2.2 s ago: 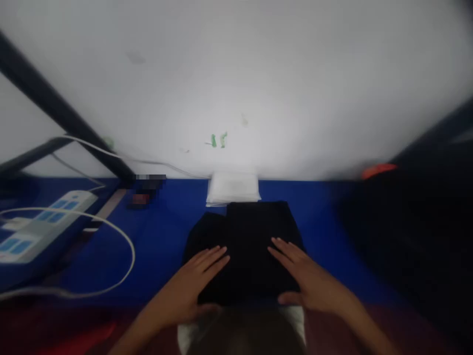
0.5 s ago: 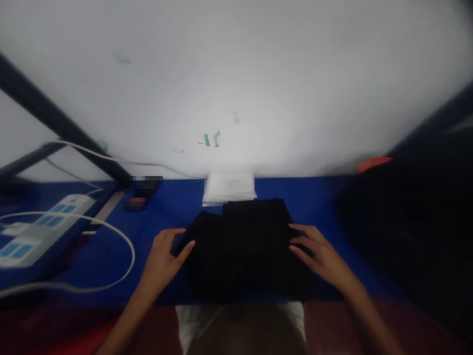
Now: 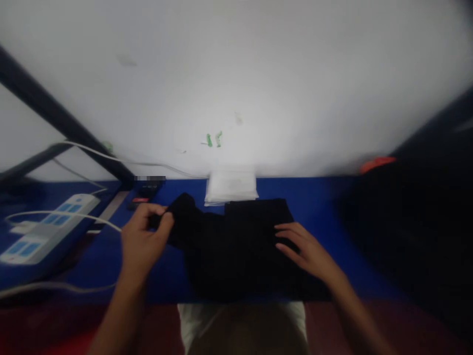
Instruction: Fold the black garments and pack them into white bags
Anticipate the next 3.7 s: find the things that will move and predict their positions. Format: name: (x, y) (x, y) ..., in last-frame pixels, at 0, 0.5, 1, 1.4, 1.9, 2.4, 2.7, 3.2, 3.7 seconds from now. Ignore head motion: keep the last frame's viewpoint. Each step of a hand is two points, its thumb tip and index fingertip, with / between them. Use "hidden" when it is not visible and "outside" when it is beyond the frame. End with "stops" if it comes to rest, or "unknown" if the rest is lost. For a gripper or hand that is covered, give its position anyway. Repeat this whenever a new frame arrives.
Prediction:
black garment: (233, 237) (246, 240) (250, 237) (253, 241) (259, 241) (261, 244) (258, 250) (252, 245) (248, 248)
white packaging bag: (231, 187) (231, 187) (231, 187) (231, 187) (231, 187) (233, 187) (242, 207) (242, 217) (231, 217)
left hand: (168, 213)/(164, 213) (218, 239)/(216, 236) (235, 237)/(230, 233) (240, 253)/(250, 238) (242, 221)/(242, 213) (221, 197)/(227, 196) (230, 217)/(236, 204) (230, 247)/(254, 218) (231, 247)/(257, 217)
right hand: (280, 245)/(276, 238) (269, 253)/(265, 243) (265, 259)/(258, 252) (266, 253)/(257, 238) (276, 241)/(257, 234) (279, 251)/(259, 239) (274, 252)/(249, 243) (271, 243)/(253, 226) (254, 237)/(245, 226)

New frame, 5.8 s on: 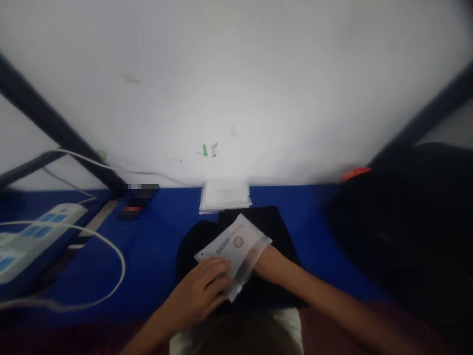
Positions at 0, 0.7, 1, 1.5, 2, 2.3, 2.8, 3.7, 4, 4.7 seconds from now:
white packaging bag: (234, 251) (235, 241) (232, 240) (228, 248) (273, 193) stops
black garment: hidden hidden hidden hidden (240, 263) (240, 263) (240, 263) (243, 242) (247, 248) (236, 252)
left hand: (227, 291)/(234, 280) (221, 273)/(231, 273) (216, 271)/(226, 274) (217, 275)/(224, 280) (220, 295)/(227, 272) (212, 308)/(228, 273) (206, 278)/(215, 267) (221, 213)/(221, 211) (221, 247)/(223, 248) (181, 255)/(177, 261)
right hand: (244, 274)/(241, 241) (234, 274)/(231, 275) (243, 265)/(238, 264) (251, 252)/(239, 237) (282, 198)/(271, 187) (280, 201)/(270, 191) (263, 287)/(248, 266) (273, 209)/(267, 207) (288, 230)/(280, 230) (285, 243)/(279, 238)

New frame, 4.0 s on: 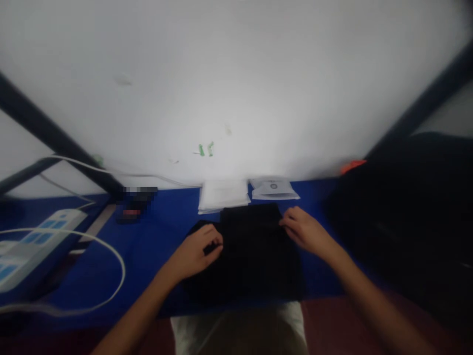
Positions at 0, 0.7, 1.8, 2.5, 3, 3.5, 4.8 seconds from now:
black garment: (245, 245) (235, 249) (237, 246) (246, 247) (247, 248) (254, 250) (240, 249)
white packaging bag: (224, 195) (224, 195) (224, 195) (224, 195) (224, 195) (225, 193) (234, 215)
left hand: (220, 245)/(222, 246) (181, 255)/(178, 260) (205, 247)/(198, 250) (238, 257)/(244, 238) (233, 227)/(234, 222) (216, 202)/(216, 205) (223, 245)/(246, 220)
right hand: (287, 226)/(279, 226) (284, 238)/(278, 233) (263, 253)/(255, 242) (260, 251)/(247, 244) (264, 246)/(244, 234) (273, 262)/(252, 246) (249, 232)/(238, 223)

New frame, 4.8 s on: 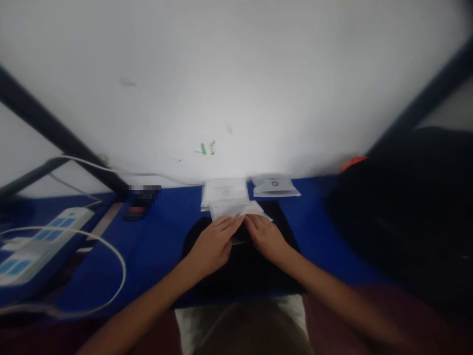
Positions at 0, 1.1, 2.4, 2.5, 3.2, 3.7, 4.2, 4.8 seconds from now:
white packaging bag: (236, 212) (222, 233) (225, 225) (224, 225) (228, 238) (229, 243) (240, 236) (267, 197)
left hand: (226, 240)/(249, 216) (226, 267)/(236, 248) (210, 257)/(220, 256) (210, 255)/(220, 255) (214, 274)/(218, 273) (236, 208)/(230, 216) (245, 203)/(240, 210) (232, 201)/(232, 206)
right hand: (251, 229)/(241, 220) (230, 246)/(227, 243) (222, 259)/(219, 257) (220, 260)/(222, 259) (261, 221)/(255, 220) (263, 225)/(259, 225) (272, 230)/(269, 231) (273, 200)/(266, 197)

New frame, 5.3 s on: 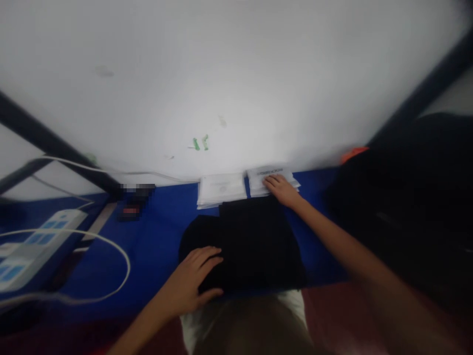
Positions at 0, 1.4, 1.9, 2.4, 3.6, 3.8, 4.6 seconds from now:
black garment: (242, 251) (243, 245) (246, 231) (241, 241) (246, 243) (241, 242) (249, 243)
left hand: (219, 290)/(225, 261) (202, 225)/(203, 218) (221, 210)/(223, 208) (219, 257)/(222, 257) (244, 254)/(251, 248) (208, 241)/(208, 238) (243, 256)/(242, 239)
right hand: (273, 189)/(264, 183) (283, 213)/(279, 207) (273, 200)/(268, 199) (290, 240)/(285, 242) (259, 253)/(255, 246) (258, 253)/(255, 247) (254, 253)/(249, 244)

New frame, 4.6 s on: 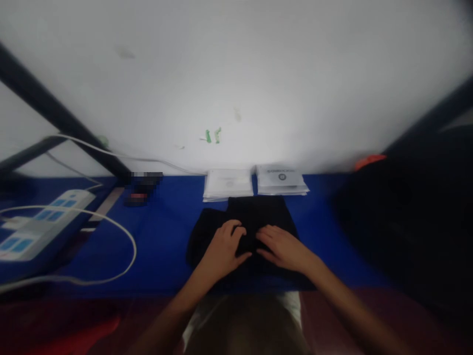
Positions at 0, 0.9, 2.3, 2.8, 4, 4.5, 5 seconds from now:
black garment: (253, 240) (250, 241) (240, 232) (247, 238) hidden hidden hidden
white packaging bag: (228, 183) (228, 183) (251, 199) (230, 209) (235, 229) (234, 239) (235, 231)
left hand: (247, 252)/(247, 235) (230, 210)/(233, 206) (232, 231)/(245, 211) (229, 237)/(251, 215) (227, 257)/(252, 237) (220, 268)/(226, 266) (216, 258)/(225, 260)
right hand: (259, 251)/(254, 241) (257, 233)/(246, 227) (255, 239)/(243, 228) (267, 238)/(248, 218) (245, 249)/(236, 241) (247, 256)/(239, 254) (230, 260)/(228, 259)

